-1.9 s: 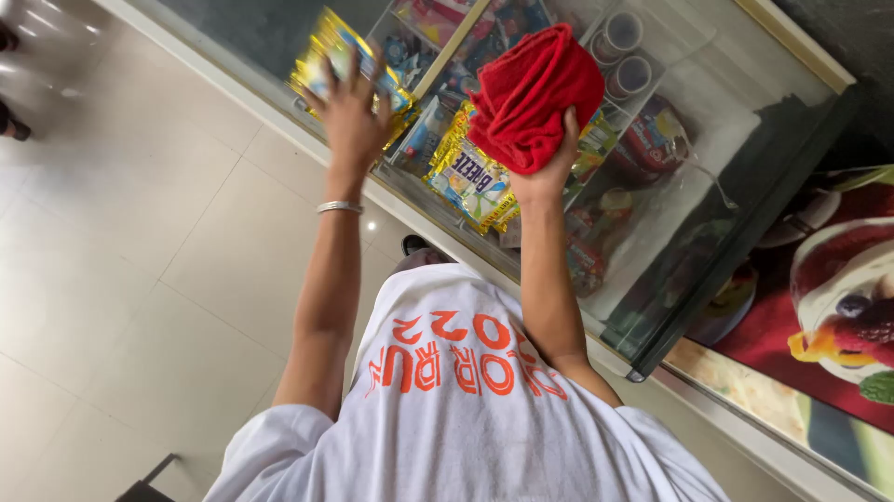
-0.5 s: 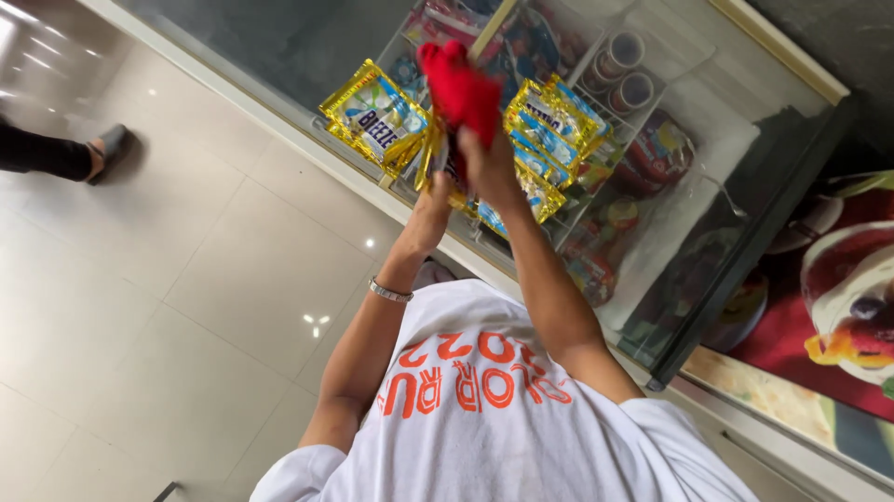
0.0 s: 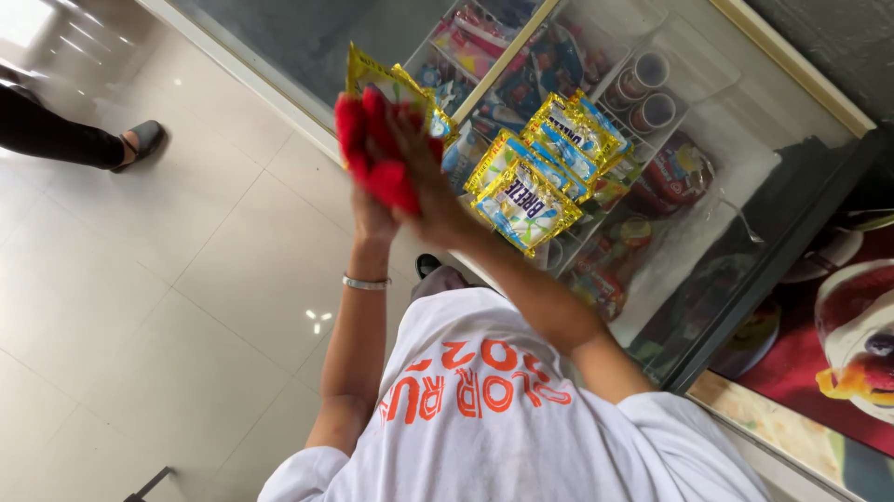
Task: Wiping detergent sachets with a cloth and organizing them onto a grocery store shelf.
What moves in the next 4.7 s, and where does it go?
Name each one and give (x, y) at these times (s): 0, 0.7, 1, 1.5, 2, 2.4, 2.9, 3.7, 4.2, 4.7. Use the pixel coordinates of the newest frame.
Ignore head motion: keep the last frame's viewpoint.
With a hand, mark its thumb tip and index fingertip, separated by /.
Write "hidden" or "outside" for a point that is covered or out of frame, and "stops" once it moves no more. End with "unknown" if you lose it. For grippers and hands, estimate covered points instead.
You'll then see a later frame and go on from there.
red cloth: (374, 151) (429, 142) (437, 128) (376, 99) (314, 137) (356, 183) (356, 213) (429, 127) (428, 87) (585, 123)
yellow Breeze detergent sachet: (384, 92) (368, 154) (379, 120) (375, 186) (325, 200) (380, 218) (326, 205) (402, 149) (397, 130) (399, 124)
left hand: (379, 150)/(357, 105) (310, 140)/(338, 128) (331, 158)/(320, 114) (326, 192)/(382, 146) (262, 213)/(305, 161) (325, 219)/(366, 181) (280, 222)/(324, 186) (399, 173)/(383, 138) (411, 183)/(397, 151) (498, 209)/(472, 169)
right hand: (389, 198)/(390, 124) (412, 193)/(398, 147) (406, 171)/(401, 146) (377, 131)/(384, 65) (324, 170)/(315, 103) (367, 218)/(341, 175) (365, 238)/(337, 214) (420, 150)/(432, 133) (425, 108)/(443, 102) (574, 135)/(593, 128)

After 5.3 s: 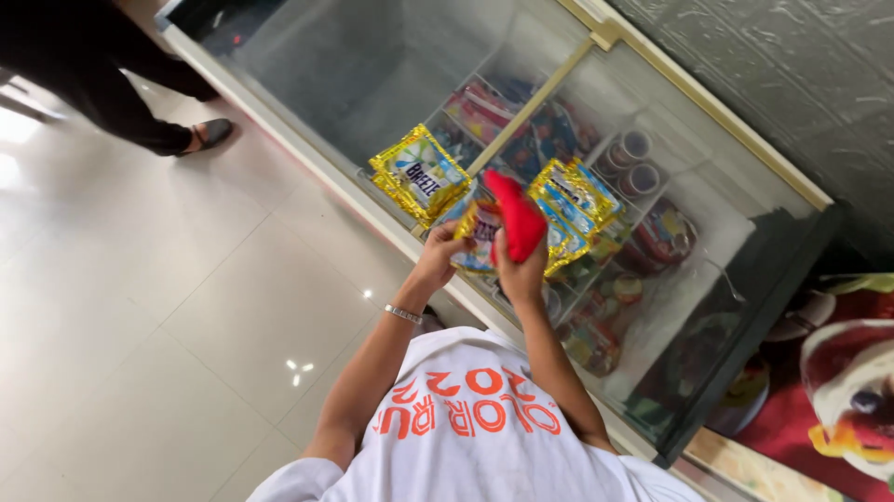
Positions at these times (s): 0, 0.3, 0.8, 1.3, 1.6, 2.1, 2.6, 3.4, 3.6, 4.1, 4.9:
red cloth: (515, 215) (406, 236) (307, 269) (288, 262) (261, 232) (348, 199) (340, 219) (242, 272) (185, 385) (87, 345) (192, 338)
yellow Breeze detergent sachet: (479, 234) (402, 232) (239, 246) (206, 252) (205, 286) (244, 266) (204, 278) (159, 379) (35, 464) (110, 391) (113, 324)
left hand: (477, 248)/(473, 237) (374, 236)/(394, 237) (245, 249)/(277, 227) (191, 264)/(233, 237) (213, 269)/(245, 246) (201, 279)/(232, 254) (188, 301)/(138, 280) (172, 430)/(152, 310) (136, 439)/(136, 315) (104, 413)/(120, 313) (91, 351)/(115, 281)
right hand: (497, 230)/(517, 206) (407, 278)/(400, 233) (313, 312)/(285, 273) (308, 301)/(267, 271) (274, 269)/(237, 233) (348, 202)/(335, 200) (315, 236)/(334, 210) (267, 303)/(252, 300) (225, 422)/(168, 401) (145, 390)/(82, 360) (225, 368)/(180, 362)

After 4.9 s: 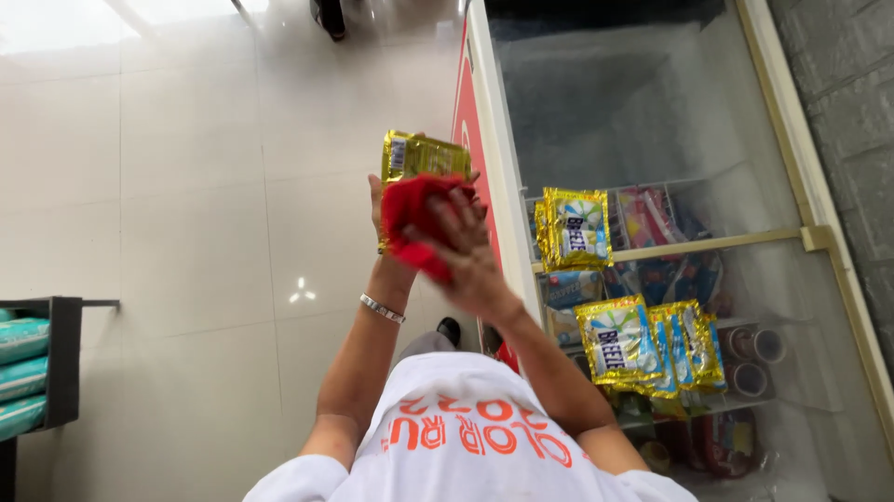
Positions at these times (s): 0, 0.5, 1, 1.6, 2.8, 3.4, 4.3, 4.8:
red cloth: (423, 220) (466, 200) (628, 206) (680, 302) (654, 264) (785, 441) (680, 268) (582, 202)
yellow Breeze detergent sachet: (423, 174) (460, 186) (584, 226) (646, 245) (632, 234) (634, 181) stops
yellow Breeze detergent sachet: (616, 340) (616, 340) (616, 340) (616, 340) (616, 340) (686, 387) (634, 283) (542, 261)
left hand: (369, 173)/(425, 140) (430, 202)/(458, 188) (554, 240)/(599, 224) (577, 253)/(638, 257) (614, 235)/(591, 208) (669, 366)/(680, 327) (622, 260)/(652, 276) (532, 286)/(547, 228)
right hand: (418, 260)/(406, 231) (456, 239)/(448, 202) (657, 222)/(630, 198) (720, 312)/(691, 307) (634, 272)/(663, 261) (788, 447)/(788, 463) (646, 287)/(690, 256) (554, 222)/(604, 178)

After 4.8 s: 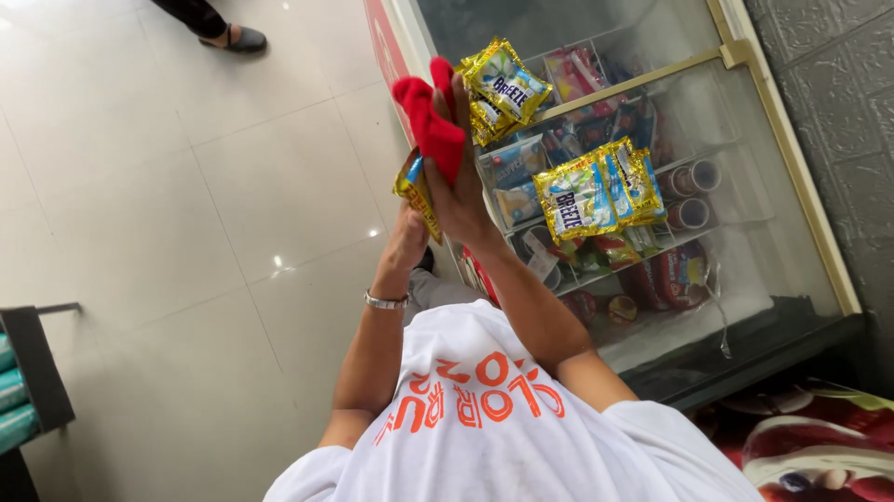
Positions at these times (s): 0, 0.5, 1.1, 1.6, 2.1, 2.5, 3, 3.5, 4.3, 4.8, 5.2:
red cloth: (432, 120) (378, 146) (463, 156) (424, 169) (385, 151) (410, 134) (507, 191) (624, 199) (593, 192) (541, 178) (466, 155)
yellow Breeze detergent sachet: (416, 192) (383, 202) (423, 161) (406, 154) (392, 179) (398, 202) (436, 101) (523, 93) (512, 100) stops
yellow Breeze detergent sachet: (576, 201) (576, 201) (576, 201) (576, 201) (576, 201) (576, 201) (576, 201) (576, 201) (561, 208) (564, 144) (453, 138)
left hand: (415, 221)/(423, 157) (386, 229)/(362, 165) (381, 144)/(382, 145) (388, 186)/(395, 112) (376, 190)/(385, 154) (377, 197)/(395, 165) (436, 110)/(453, 97) (573, 141)/(556, 83) (583, 203)/(577, 201) (503, 186)/(522, 194) (445, 159)/(477, 166)
right hand: (408, 149)/(446, 88) (382, 188)/(379, 133) (452, 162)/(444, 153) (410, 212)/(402, 212) (391, 208)/(382, 154) (400, 172)/(399, 123) (529, 200)/(523, 199) (646, 211)/(628, 203) (570, 220)/(596, 189) (512, 206)/(544, 154) (452, 198)/(463, 145)

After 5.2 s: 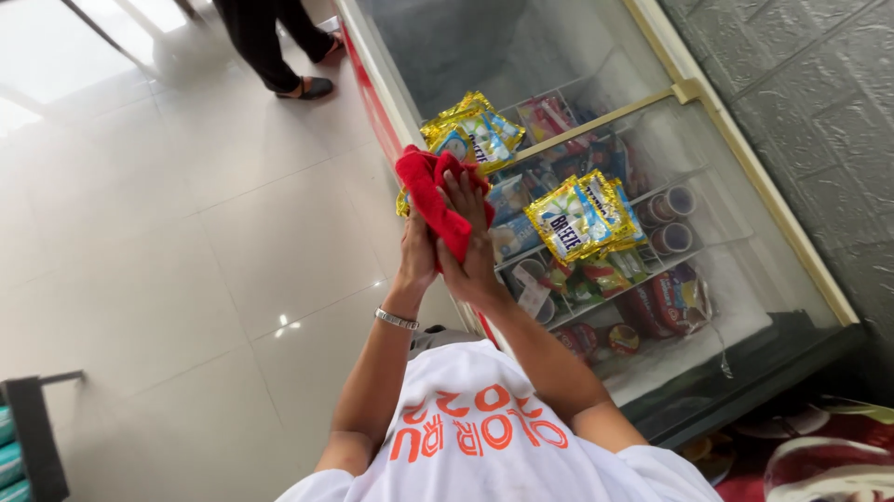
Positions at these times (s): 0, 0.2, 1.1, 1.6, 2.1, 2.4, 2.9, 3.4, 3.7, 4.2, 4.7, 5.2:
red cloth: (440, 195) (429, 187) (367, 221) (377, 235) (420, 193) (409, 260) (409, 167) (431, 204) (384, 215) (365, 231) (510, 233) (639, 252)
yellow Breeze detergent sachet: (426, 181) (406, 219) (358, 248) (356, 211) (391, 237) (387, 211) (397, 209) (405, 235) (378, 269) (323, 203) (438, 161) (464, 148)
left hand: (422, 202)/(452, 205) (379, 200)/(416, 195) (352, 233)/(385, 240) (362, 213)/(376, 217) (391, 245)/(393, 246) (363, 213)/(331, 208) (416, 234)/(363, 163) (411, 228)/(387, 187) (370, 242)/(393, 215) (298, 210)/(314, 175) (478, 169)/(481, 153) (564, 225)/(559, 183)
right hand: (433, 236)/(437, 187) (435, 187)/(429, 162) (380, 246)/(390, 200) (380, 259)/(368, 242) (403, 188)/(395, 183) (414, 220)/(391, 214) (415, 171)/(393, 164) (433, 232)/(431, 235) (393, 251)/(387, 231) (365, 264)/(356, 231) (520, 242)/(505, 241) (661, 261)/(648, 245)

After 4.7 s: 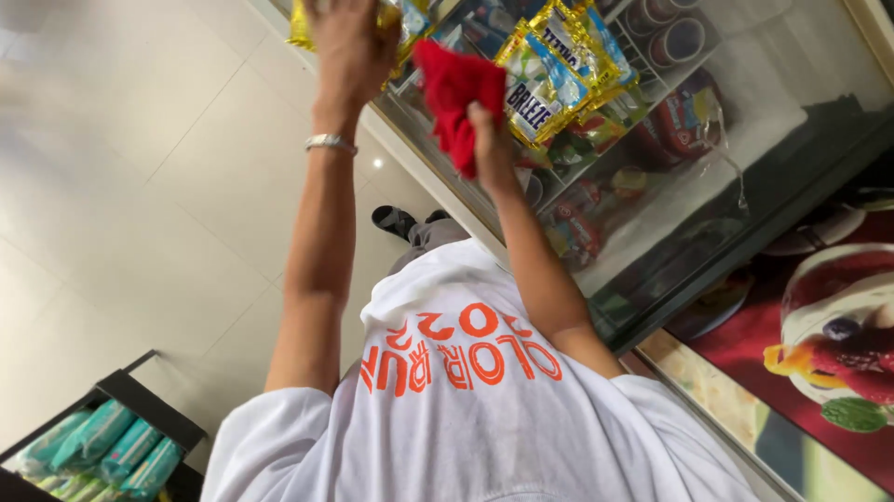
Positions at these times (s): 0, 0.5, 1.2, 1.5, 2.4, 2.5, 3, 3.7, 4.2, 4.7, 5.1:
red cloth: (460, 98) (633, 67) (479, 51) (360, 84) (376, 93) (350, 100) (249, 125) (196, 153) (165, 125) (219, 128) (319, 127)
yellow Breeze detergent sachet: (342, 21) outside stops
yellow Breeze detergent sachet: (535, 91) (535, 91) outside (400, 4) (327, 107) (336, 105) (221, 97) (246, 169) (239, 154) (273, 162) (303, 152)
left hand: (396, 15)/outside (533, 58)/outside (433, 38)/(478, 19) (288, 77)/(325, 39) (298, 149)/(286, 135) (279, 120)/(264, 112) (226, 144)/(185, 82) (205, 205)/(226, 142) (240, 172)/(234, 133) (256, 168)/(251, 144) (282, 141)/(295, 129)
right hand: (473, 107)/(458, 109) (663, 73)/(644, 53) (448, 97)/(476, 24) (351, 142)/(322, 97) (368, 52)/(312, 49) (394, 81)/(344, 77) (268, 176)/(265, 163) (220, 194)/(206, 162) (205, 150)/(118, 104) (238, 149)/(191, 90) (327, 144)/(326, 141)

